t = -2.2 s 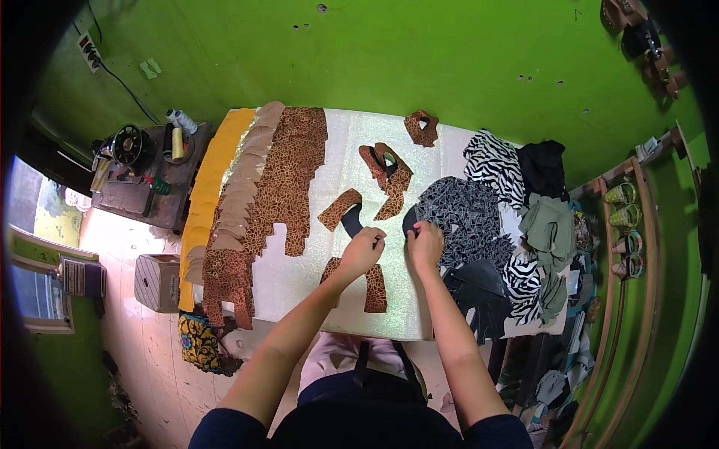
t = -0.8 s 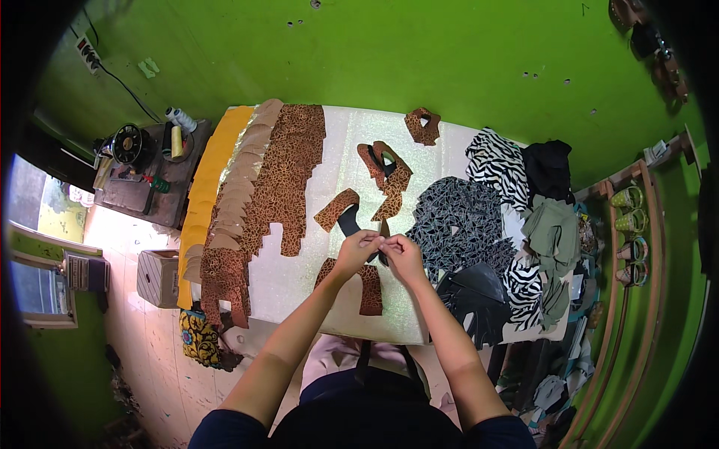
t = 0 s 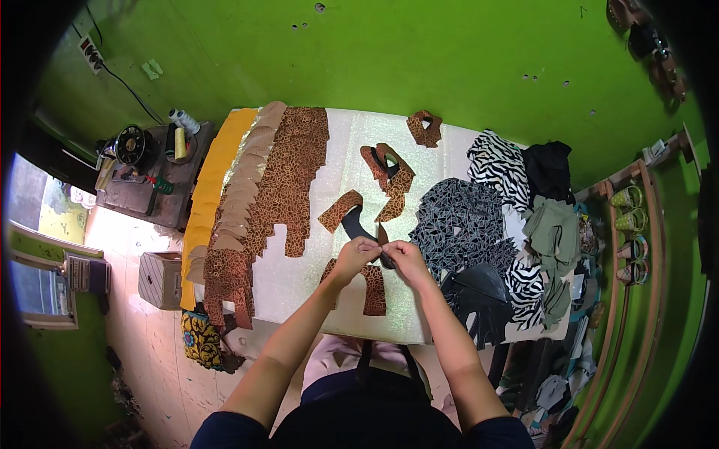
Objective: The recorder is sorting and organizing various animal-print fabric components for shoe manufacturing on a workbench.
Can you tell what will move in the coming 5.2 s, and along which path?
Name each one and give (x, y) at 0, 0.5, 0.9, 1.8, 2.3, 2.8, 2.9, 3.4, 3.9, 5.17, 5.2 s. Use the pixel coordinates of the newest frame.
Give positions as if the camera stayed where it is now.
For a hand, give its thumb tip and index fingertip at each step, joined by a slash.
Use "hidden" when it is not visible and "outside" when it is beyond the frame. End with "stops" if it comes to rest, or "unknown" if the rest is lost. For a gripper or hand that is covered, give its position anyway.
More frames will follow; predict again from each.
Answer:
leopard-print U-shaped fabric piece: (371, 276) (371, 276) (371, 276) (371, 276) (371, 276) (371, 276) (371, 276) (350, 275) (299, 271) (281, 227) (281, 227)
leopard-print crescent fabric piece: (382, 240) (378, 241) (380, 239) (348, 246) (359, 264) (356, 264) (356, 264) (352, 267) (301, 264) (285, 222) (285, 222)
left hand: (379, 248)/(377, 246) (373, 247)/(374, 249) (377, 247)/(377, 251) (346, 252)/(346, 252) (346, 266)/(343, 264) (342, 269)/(336, 253) (341, 269)/(336, 252) (341, 271)/(342, 258) (288, 275)/(295, 267) (271, 222)/(271, 207) (276, 223)/(276, 208)
right hand: (383, 249)/(380, 249) (383, 244)/(380, 246) (384, 246)/(381, 248) (367, 247)/(367, 247) (370, 266)/(374, 264) (344, 294)/(349, 267) (346, 298)/(352, 270) (363, 287)/(366, 265) (314, 290)/(315, 255) (330, 228)/(338, 215) (340, 229)/(351, 216)

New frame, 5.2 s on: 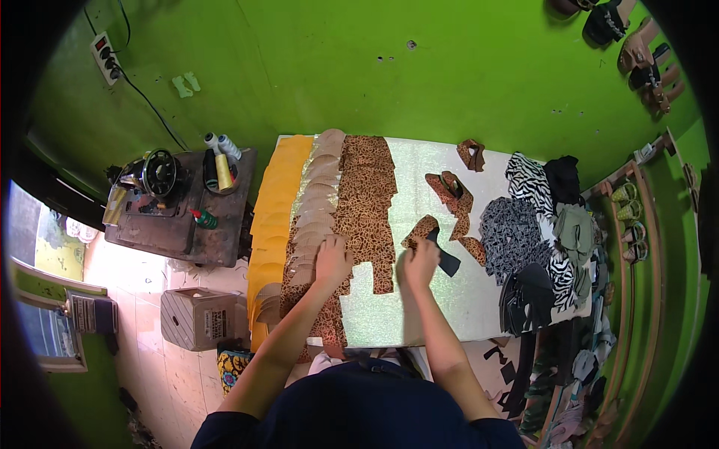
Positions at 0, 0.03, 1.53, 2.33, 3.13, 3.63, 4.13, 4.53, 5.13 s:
leopard-print U-shaped fabric piece: (428, 231) (426, 231) (449, 286) (436, 275) (436, 275) (436, 275) (429, 279) (370, 270) (356, 265)
leopard-print crescent fabric piece: (474, 249) (474, 249) (474, 249) (451, 253) (428, 272) (430, 272) (426, 275) (367, 265) (357, 261)
left hand: (346, 251)/(345, 236) (351, 251)/(350, 237) (444, 289)/(446, 279) (439, 267)/(436, 250) (417, 277)/(411, 275) (416, 278)/(414, 265) (413, 280)/(408, 276) (354, 271)/(346, 266) (345, 270)/(346, 258)
right hand: (405, 250)/(412, 238) (414, 250)/(423, 238) (453, 291)/(447, 284) (456, 256)/(455, 251) (439, 275)/(442, 268) (442, 277)/(451, 262) (441, 279)/(444, 274) (384, 271)/(388, 264) (370, 274)/(373, 261)

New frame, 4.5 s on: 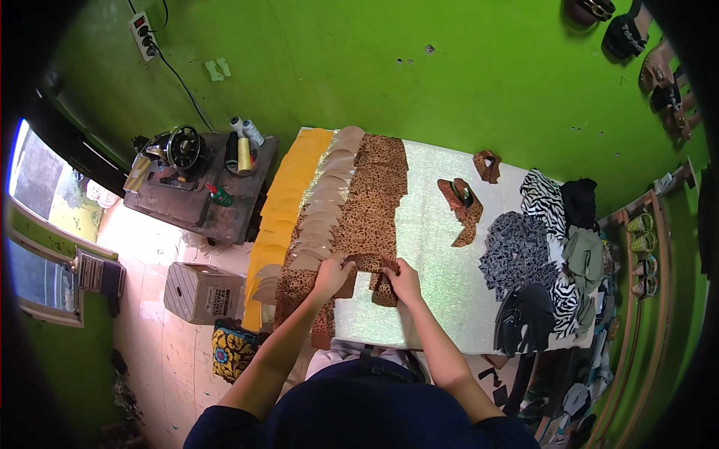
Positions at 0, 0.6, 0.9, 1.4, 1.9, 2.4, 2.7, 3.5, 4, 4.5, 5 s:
leopard-print U-shaped fabric piece: (371, 265) (357, 257) (367, 258) stops
leopard-print U-shaped fabric piece: (465, 200) (465, 200) (465, 200) (466, 202) (465, 193) (464, 212) (439, 263) stops
leopard-print crescent fabric piece: (465, 237) (465, 237) (465, 237) (465, 237) (465, 237) (465, 237) (465, 237) (460, 234) (440, 246) (435, 259) (434, 262)
left hand: (356, 264)/(349, 259) (347, 262)/(349, 251) (358, 268)/(360, 263) (436, 213)/(438, 208) (460, 195)/(459, 188) (446, 215)/(439, 211) (421, 259)/(417, 257) (411, 248)/(403, 236) (436, 249)/(431, 245) (422, 262)/(420, 259) (420, 264)/(423, 251)
right hand: (386, 269)/(391, 263) (371, 270)/(375, 258) (375, 273)/(375, 266) (468, 212)/(476, 201) (463, 197)/(468, 191) (468, 219)/(477, 212) (452, 260)/(457, 254) (457, 235)/(468, 235) (437, 252)/(439, 248) (440, 266)/(448, 264) (442, 270)/(453, 254)

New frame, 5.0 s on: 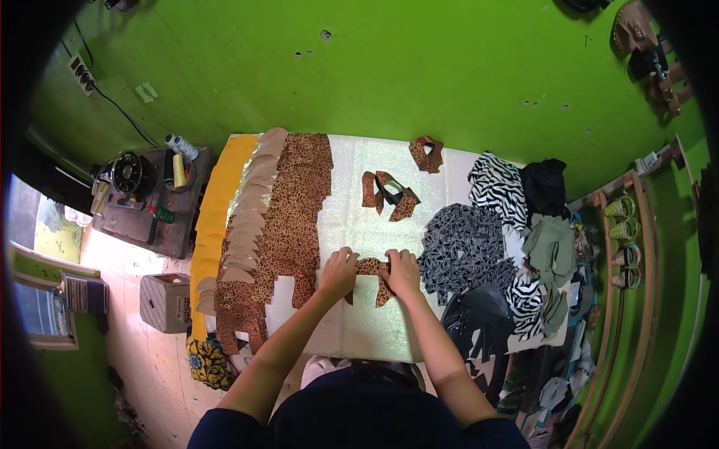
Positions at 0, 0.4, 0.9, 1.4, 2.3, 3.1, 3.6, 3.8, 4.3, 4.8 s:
leopard-print U-shaped fabric piece: (370, 269) (365, 275) (303, 281) (285, 274) stops
leopard-print crescent fabric piece: (370, 265) (366, 270) (306, 274) (289, 267) hidden hidden (286, 271) stops
leopard-print U-shaped fabric piece: (400, 191) (400, 191) (400, 191) (400, 191) (397, 190) (400, 170) (376, 259) (384, 262) stops
left hand: (355, 268)/(356, 253) (355, 275)/(351, 270) (295, 277)/(291, 267) (275, 271)/(274, 260) (359, 220)/(361, 213) (381, 177)/(376, 172) (365, 258)/(361, 248) (371, 275)/(368, 253) (386, 285)/(385, 274) (490, 298)/(489, 294)
right hand: (379, 273)/(391, 255) (375, 275)/(380, 268) (317, 280)/(325, 264) (303, 274)/(308, 260) (392, 211)/(400, 196) (406, 180)/(406, 174) (391, 260)/(391, 246) (378, 274)/(385, 254) (388, 288)/(391, 278) (495, 290)/(499, 285)

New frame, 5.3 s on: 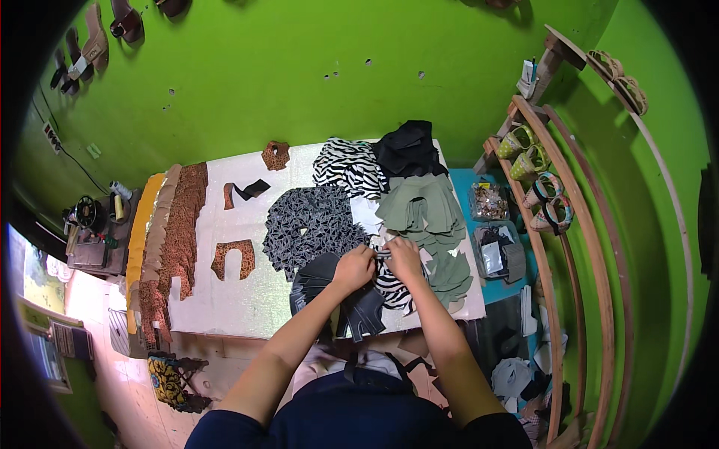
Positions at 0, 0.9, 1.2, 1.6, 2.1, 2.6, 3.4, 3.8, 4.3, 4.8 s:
zebra-print crescent fabric piece: (380, 247) (370, 242) (363, 241) (297, 250) (237, 249) (235, 232) (219, 243) (229, 239) (235, 246) (239, 247)
zebra-print crescent fabric piece: hidden hidden hidden (303, 243) (257, 215) stops
left hand: (374, 261)/(373, 256) (354, 235)/(355, 242) (348, 234)/(350, 242) (288, 236)/(292, 241) (238, 237)/(242, 241) (238, 229)/(244, 230) (236, 234)/(238, 229) (236, 247)/(237, 243) (235, 256)/(234, 251) (238, 256)/(234, 250)
right hand: (385, 259)/(386, 247) (384, 287)/(387, 270) (384, 265)/(387, 259) (302, 236)/(305, 232) (261, 222)/(268, 210) (237, 244)/(251, 230) (241, 236)/(247, 223) (254, 241)/(260, 239) (255, 254)/(263, 246) (258, 253)/(266, 246)

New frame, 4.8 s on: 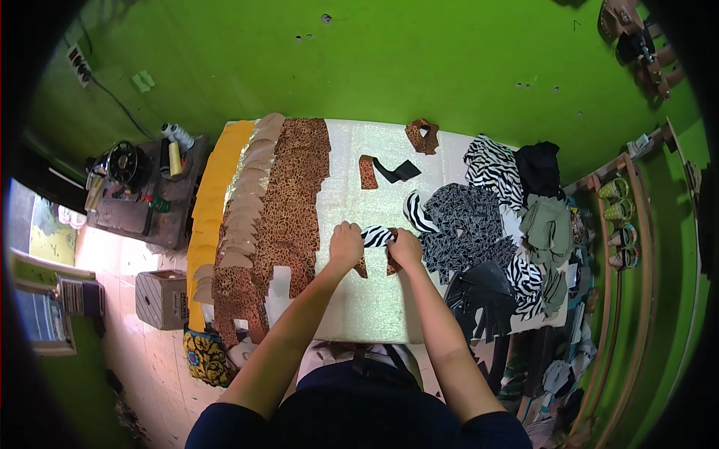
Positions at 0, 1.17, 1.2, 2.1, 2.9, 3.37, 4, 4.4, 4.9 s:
leopard-print U-shaped fabric piece: (377, 244) (279, 275) stops
leopard-print U-shaped fabric piece: (380, 168) (380, 168) (380, 168) (380, 168) (376, 165) (377, 200) (375, 252) stops
zebra-print crescent fabric piece: (377, 236) (281, 267) (281, 267) (275, 269) stops
zebra-print crescent fabric piece: (417, 214) (417, 214) (417, 214) (417, 214) (417, 214) (414, 210) (411, 204) (408, 212) (384, 241)
left hand: (361, 241)/(355, 233) (270, 271)/(266, 267) (271, 272)/(265, 266) (348, 241)/(346, 226) (376, 178)/(378, 162) (365, 208)/(363, 210) (359, 242)/(354, 229) (394, 244)/(390, 237) (380, 247)/(378, 239)
right hand: (388, 241)/(397, 235) (299, 275)/(311, 260) (299, 275)/(311, 260) (360, 232)/(359, 222) (384, 175)/(383, 172) (389, 194)/(386, 191) (411, 226)/(416, 213) (413, 227)/(417, 217) (395, 237)/(393, 221)

